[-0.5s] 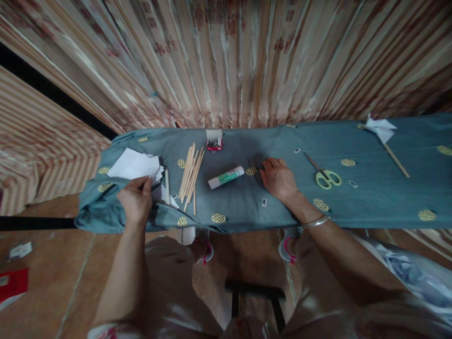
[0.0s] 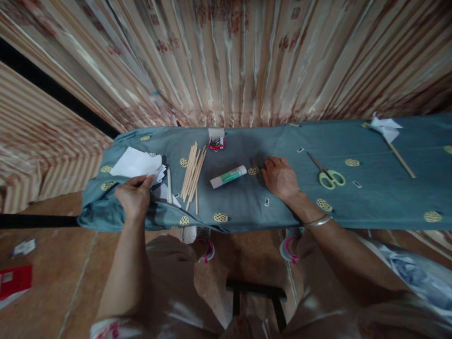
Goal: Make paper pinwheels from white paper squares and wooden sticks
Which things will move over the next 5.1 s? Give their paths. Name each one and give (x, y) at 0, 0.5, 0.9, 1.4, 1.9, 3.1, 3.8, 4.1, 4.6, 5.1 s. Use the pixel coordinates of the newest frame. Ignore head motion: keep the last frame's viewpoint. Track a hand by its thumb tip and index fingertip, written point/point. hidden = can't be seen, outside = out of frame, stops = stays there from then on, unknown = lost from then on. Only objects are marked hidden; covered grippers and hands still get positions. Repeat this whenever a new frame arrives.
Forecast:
white paper square: (140, 165) (134, 164) (128, 163) (232, 165) (285, 191) (276, 183) stops
right hand: (263, 169)/(264, 167) (263, 169)/(264, 166) (263, 169)/(264, 166) (269, 168)/(267, 160) (303, 169)/(297, 160) (285, 189)/(280, 185) (284, 187)/(280, 181) (283, 186)/(279, 180) (283, 185)/(278, 181) (284, 191)/(283, 177)

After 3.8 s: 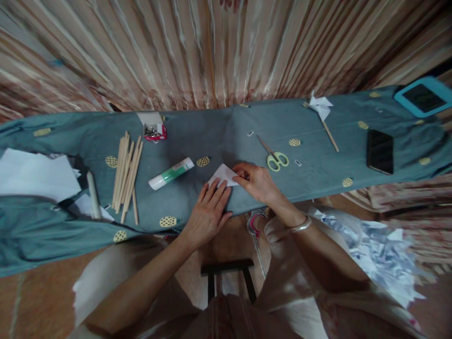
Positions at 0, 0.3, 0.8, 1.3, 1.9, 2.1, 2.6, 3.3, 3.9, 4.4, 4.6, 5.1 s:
white paper square: (223, 175) (223, 176) (223, 176) (225, 176) (225, 178) (224, 177) (224, 180) (236, 177) (231, 178) (227, 184) (226, 182) (224, 181)
left hand: (232, 213)/(232, 189) (232, 213)/(231, 189) (232, 213)/(230, 189) (230, 213)/(228, 190) (209, 213)/(209, 197) (209, 210)/(209, 196) (213, 197)/(214, 178) (229, 196)/(233, 186) (221, 194)/(225, 191) (221, 198)/(222, 194) (219, 196)/(220, 195) (214, 191)/(216, 191)
right hand: (234, 177)/(230, 172) (234, 177)/(230, 171) (233, 176)/(229, 172) (235, 181)/(233, 167) (252, 183)/(241, 170) (247, 179)/(240, 172) (235, 184)/(234, 183) (247, 175)/(238, 176) (250, 187)/(235, 180) (240, 190)/(235, 191) (239, 183)/(236, 185) (235, 176)/(234, 179)

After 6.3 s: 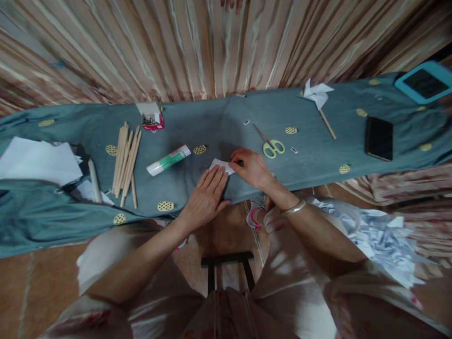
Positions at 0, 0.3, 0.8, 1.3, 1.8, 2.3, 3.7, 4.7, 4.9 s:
white paper square: (220, 167) (221, 166) (221, 166) (223, 167) (223, 167) (224, 169) (211, 168) (198, 162) (198, 158)
left hand: (230, 201)/(229, 175) (230, 201)/(229, 174) (230, 201)/(230, 174) (228, 201)/(229, 175) (228, 201)/(230, 175) (218, 202)/(219, 179) (198, 180)/(194, 165) (197, 166)/(195, 172) (196, 161)/(195, 169)
right hand: (231, 163)/(230, 167) (231, 163)/(230, 167) (229, 168)/(229, 165) (229, 172)/(229, 164) (230, 172)/(230, 164) (237, 171)/(233, 165) (229, 169)/(223, 168) (270, 143)/(270, 135) (274, 148)/(275, 145)

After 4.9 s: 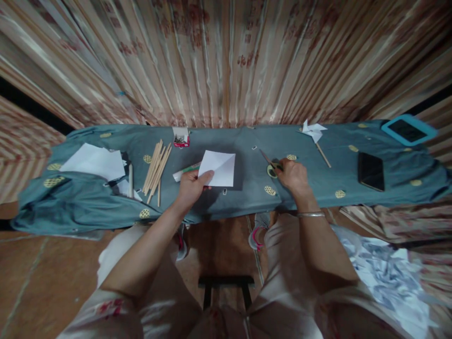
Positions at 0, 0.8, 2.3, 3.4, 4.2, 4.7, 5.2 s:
white paper square: (217, 169) (216, 161) (202, 144) (209, 148) (209, 149) (209, 149) (212, 152)
green-handled scissors: (270, 164) (266, 165) (230, 176) stops
left hand: (216, 171)/(212, 178) (212, 163)/(210, 164) (199, 146)/(198, 148) (207, 149)/(204, 153) (208, 150)/(205, 153) (208, 151)/(205, 153) (210, 154)/(209, 156)
right hand: (278, 169)/(278, 167) (270, 172)/(268, 167) (231, 180)/(224, 183) (229, 182)/(223, 182) stops

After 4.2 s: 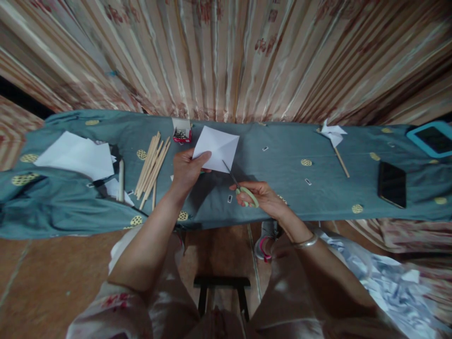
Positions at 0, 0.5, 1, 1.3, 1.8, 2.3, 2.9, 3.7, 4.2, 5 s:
white paper square: (215, 150) (216, 149) (219, 153) (219, 153) (221, 156) (221, 156) (215, 150) (240, 180) (237, 175) (225, 156)
green-handled scissors: (239, 186) (239, 186) (239, 186) (239, 186) (239, 186) (238, 186) (241, 187) (271, 166) (263, 170) (247, 170)
left hand: (214, 151)/(210, 153) (215, 152)/(210, 153) (217, 156)/(214, 157) (217, 156)/(214, 158) (219, 159)/(216, 160) (219, 158)/(215, 160) (215, 154)/(210, 155) (235, 181)/(230, 184) (233, 173)/(229, 173) (234, 169)/(228, 167)
right hand: (236, 195)/(230, 192) (235, 196)/(229, 192) (235, 196)/(230, 192) (235, 196)/(230, 192) (234, 199)/(230, 192) (233, 199)/(231, 192) (237, 201)/(235, 195) (257, 177)/(261, 167) (252, 180)/(254, 173) (233, 175)/(240, 170)

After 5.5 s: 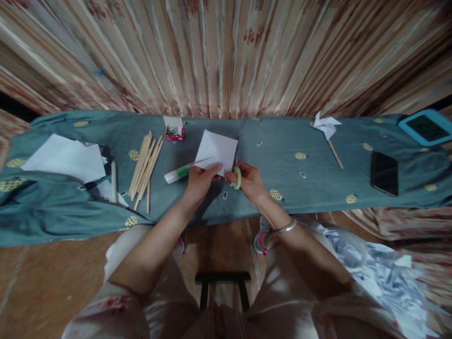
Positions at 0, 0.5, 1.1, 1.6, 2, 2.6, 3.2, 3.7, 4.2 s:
white paper square: (216, 153) (197, 137) (209, 144) (211, 144) (211, 144) (210, 145) (209, 144) (212, 147) (213, 147)
green-handled scissors: (237, 168) (228, 191) (230, 187) stops
left hand: (226, 164)/(221, 163) (209, 149)/(204, 152) (218, 153)/(212, 159) (218, 156)/(214, 161) (219, 156)/(214, 160) (218, 157)/(214, 163) (217, 157)/(213, 162) (219, 159)/(216, 164) (217, 161)/(217, 164)
right hand: (222, 174)/(230, 171) (218, 200)/(221, 196) (220, 194)/(221, 194) (221, 191)/(223, 193) (220, 191)/(223, 194) (218, 195)/(222, 194) stops

